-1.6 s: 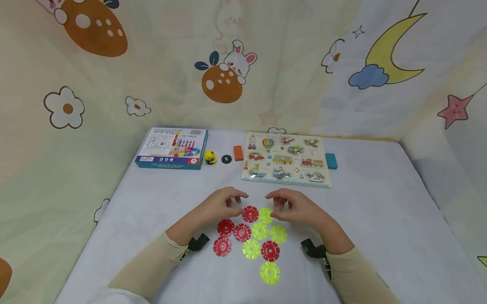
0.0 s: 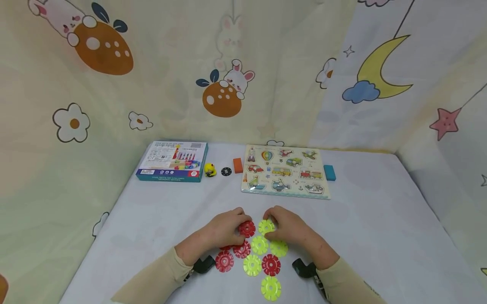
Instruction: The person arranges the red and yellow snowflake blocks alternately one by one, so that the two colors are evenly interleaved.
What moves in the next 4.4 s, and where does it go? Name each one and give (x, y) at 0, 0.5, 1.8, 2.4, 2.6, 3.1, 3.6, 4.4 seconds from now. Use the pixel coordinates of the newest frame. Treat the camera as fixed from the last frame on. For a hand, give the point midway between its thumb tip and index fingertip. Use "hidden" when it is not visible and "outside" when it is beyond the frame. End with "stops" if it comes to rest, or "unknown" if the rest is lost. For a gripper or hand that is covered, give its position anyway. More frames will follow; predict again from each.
red snowflake block: (247, 229) (245, 236) (205, 204) (173, 204) (174, 204) (180, 205) stops
yellow snowflake block: (266, 227) (267, 228) (266, 230) (266, 230) (266, 230) (265, 213) (240, 199) (202, 201)
left hand: (250, 233) (251, 239) (213, 205) (181, 206) stops
right hand: (266, 231) (266, 230) (266, 233) (266, 234) (265, 235) (264, 217) (240, 202) (200, 203)

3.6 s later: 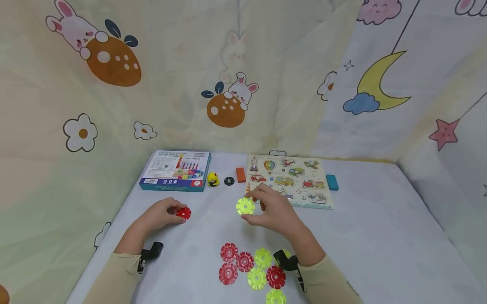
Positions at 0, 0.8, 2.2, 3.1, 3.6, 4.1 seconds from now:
yellow snowflake block: (245, 207) (205, 209) (200, 214) stops
red snowflake block: (229, 253) (229, 253) (229, 253) (226, 252) (226, 249) (221, 221)
left hand: (186, 215) (186, 214) (200, 216) stops
right hand: (245, 210) (203, 211) (217, 230) (224, 255) (223, 251) (219, 222)

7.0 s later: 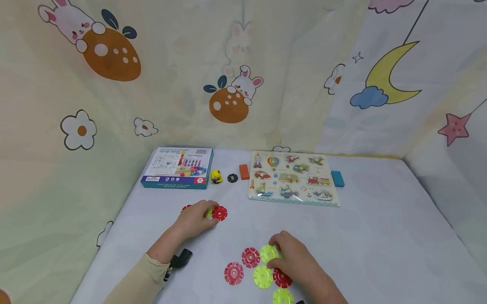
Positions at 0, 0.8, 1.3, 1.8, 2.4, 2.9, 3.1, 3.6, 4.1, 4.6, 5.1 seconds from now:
yellow snowflake block: (269, 254) (255, 220) (238, 217) stops
yellow snowflake block: (289, 257) (289, 257) (289, 257) (289, 257) (289, 257) (289, 257) (289, 257) (289, 257) (283, 237) (254, 217) (256, 215)
left hand: (220, 216) (220, 215) (220, 216) (220, 217) (237, 216) stops
right hand: (268, 259) (254, 221) (239, 218) (241, 217) (242, 217) (269, 235) (283, 254) (290, 261) (280, 237) (254, 218) (256, 216)

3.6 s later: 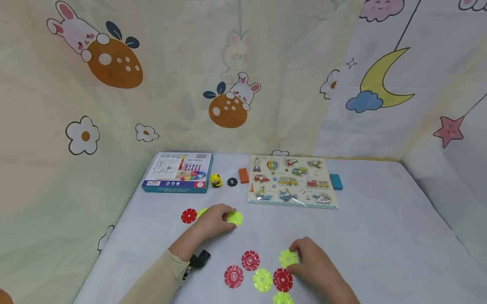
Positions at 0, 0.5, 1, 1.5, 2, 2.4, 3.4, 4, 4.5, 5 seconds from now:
yellow snowflake block: (288, 258) (281, 239) (254, 220) (255, 218) (250, 218) (249, 219) (263, 245) stops
red snowflake block: (250, 260) (250, 260) (250, 260) (250, 260) (250, 260) (250, 260) (250, 260) (247, 262) (256, 219) (253, 217)
right hand: (289, 263) (279, 238) (254, 220) (255, 218) (254, 221) (253, 220) (268, 258) (247, 264) (254, 219) (258, 219)

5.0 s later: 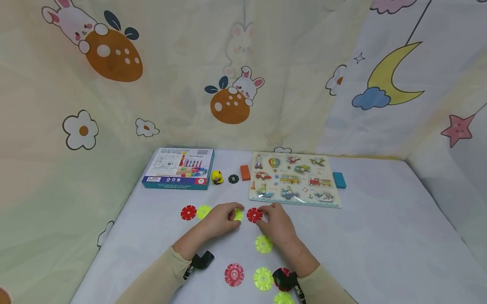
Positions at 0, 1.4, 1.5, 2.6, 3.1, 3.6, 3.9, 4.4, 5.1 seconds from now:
yellow snowflake block: (264, 244) (274, 220) (272, 218) (270, 216) stops
red snowflake block: (282, 275) (282, 275) (282, 275) (282, 275) (282, 275) (284, 276) (288, 261) (289, 216) (282, 216)
left hand: (245, 218) (250, 220) (250, 220) (270, 218) (269, 218) (268, 217) (269, 218) (268, 217) (272, 216)
right hand: (259, 218) (272, 221) (271, 218) (275, 218) (284, 259) (287, 281) (290, 261) (292, 215) (289, 220)

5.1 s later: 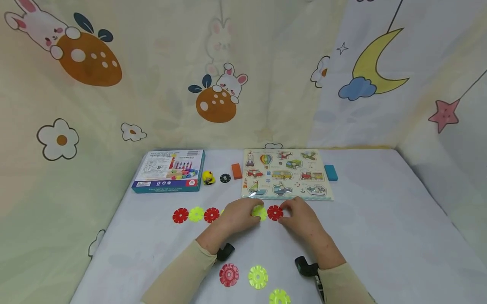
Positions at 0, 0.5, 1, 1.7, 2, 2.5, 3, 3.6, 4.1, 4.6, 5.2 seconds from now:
yellow snowflake block: (258, 277) (258, 277) (258, 277) (257, 270) (270, 230) (296, 210) (290, 213) stops
red snowflake block: (229, 275) (229, 275) (229, 275) (229, 275) (229, 275) (229, 275) (229, 275) (229, 275) (225, 273) (256, 263) (309, 210)
left hand: (264, 214) (274, 213) (274, 214) (274, 214) (276, 214) (275, 214) (277, 213) (288, 213) stops
right hand: (282, 216) (282, 216) (255, 272) (254, 268) (268, 230) (297, 211) (297, 216) (289, 222) (227, 303) (259, 263) (308, 212)

